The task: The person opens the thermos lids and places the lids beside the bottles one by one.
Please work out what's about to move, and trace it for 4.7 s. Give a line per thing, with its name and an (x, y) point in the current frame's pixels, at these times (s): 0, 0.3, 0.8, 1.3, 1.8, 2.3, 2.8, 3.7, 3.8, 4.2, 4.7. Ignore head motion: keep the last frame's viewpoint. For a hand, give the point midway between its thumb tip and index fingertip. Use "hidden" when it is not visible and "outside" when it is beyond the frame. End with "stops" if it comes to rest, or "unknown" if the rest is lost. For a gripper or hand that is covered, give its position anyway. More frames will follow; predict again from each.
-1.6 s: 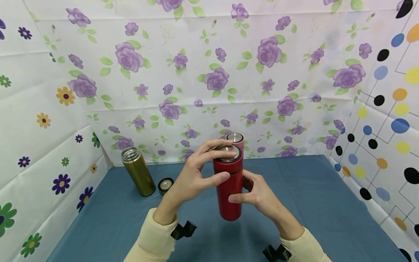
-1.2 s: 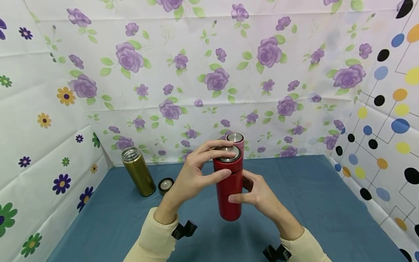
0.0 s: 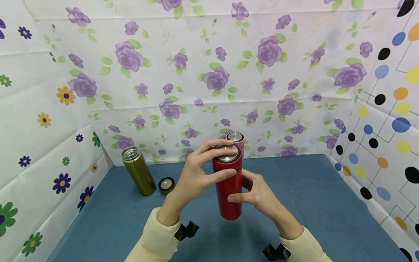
red thermos bottle: (229, 191) (229, 191) (229, 190) (230, 189) (233, 185) (240, 179) (244, 177) (251, 171) (254, 169) (263, 165) (280, 158)
red thermos lid: (227, 156) (225, 155) (223, 151) (216, 144) (211, 143) (210, 144) (211, 145) (218, 148) (220, 149) (226, 149) (240, 153)
left hand: (231, 162) (231, 159) (227, 154) (219, 145) (211, 144) (210, 143) (209, 144) (213, 149) (215, 150) (222, 150) (235, 151)
right hand: (224, 180) (224, 179) (224, 180) (225, 179) (228, 176) (235, 171) (238, 170) (247, 166) (248, 165) (258, 160) (274, 153)

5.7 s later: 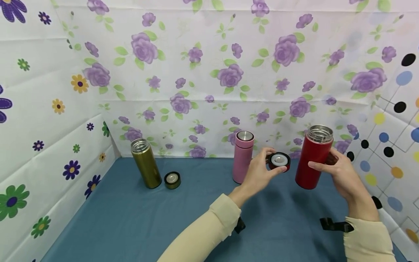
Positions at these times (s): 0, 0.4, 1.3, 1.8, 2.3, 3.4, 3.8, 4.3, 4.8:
red thermos lid: (279, 162) (282, 162) (287, 175) (287, 178) (287, 178) (283, 180) stops
left hand: (276, 159) (281, 158) (286, 171) (286, 175) (287, 173) (288, 158) (284, 154) (258, 146) (240, 144)
right hand: (306, 153) (310, 149) (310, 154) (310, 157) (312, 155) (329, 127) (316, 128) (294, 129) (279, 132)

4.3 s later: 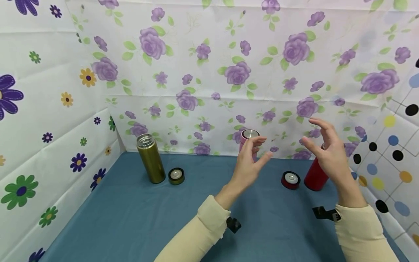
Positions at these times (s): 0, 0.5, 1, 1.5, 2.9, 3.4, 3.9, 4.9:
left hand: (265, 145) (246, 143) (239, 145) (238, 145) (243, 147) (243, 149) (244, 150) (239, 151)
right hand: (301, 129) (286, 132) (276, 133) (266, 134) unknown

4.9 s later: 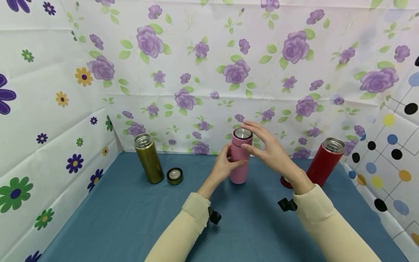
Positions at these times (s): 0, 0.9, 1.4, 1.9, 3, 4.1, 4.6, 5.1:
pink thermos bottle: (240, 162) (233, 173) (232, 176) (231, 176) (237, 181) (236, 180) (237, 181) (238, 185)
pink thermos lid: (242, 137) (238, 146) (236, 148) (236, 148) (240, 151) (240, 150) (239, 151) (241, 156)
left hand: (239, 151) (234, 161) (233, 164) (233, 164) (238, 168) (237, 167) (238, 167) (239, 171)
right hand: (239, 136) (234, 145) (231, 149) (228, 152) (233, 157) (233, 157) (233, 157) (238, 161)

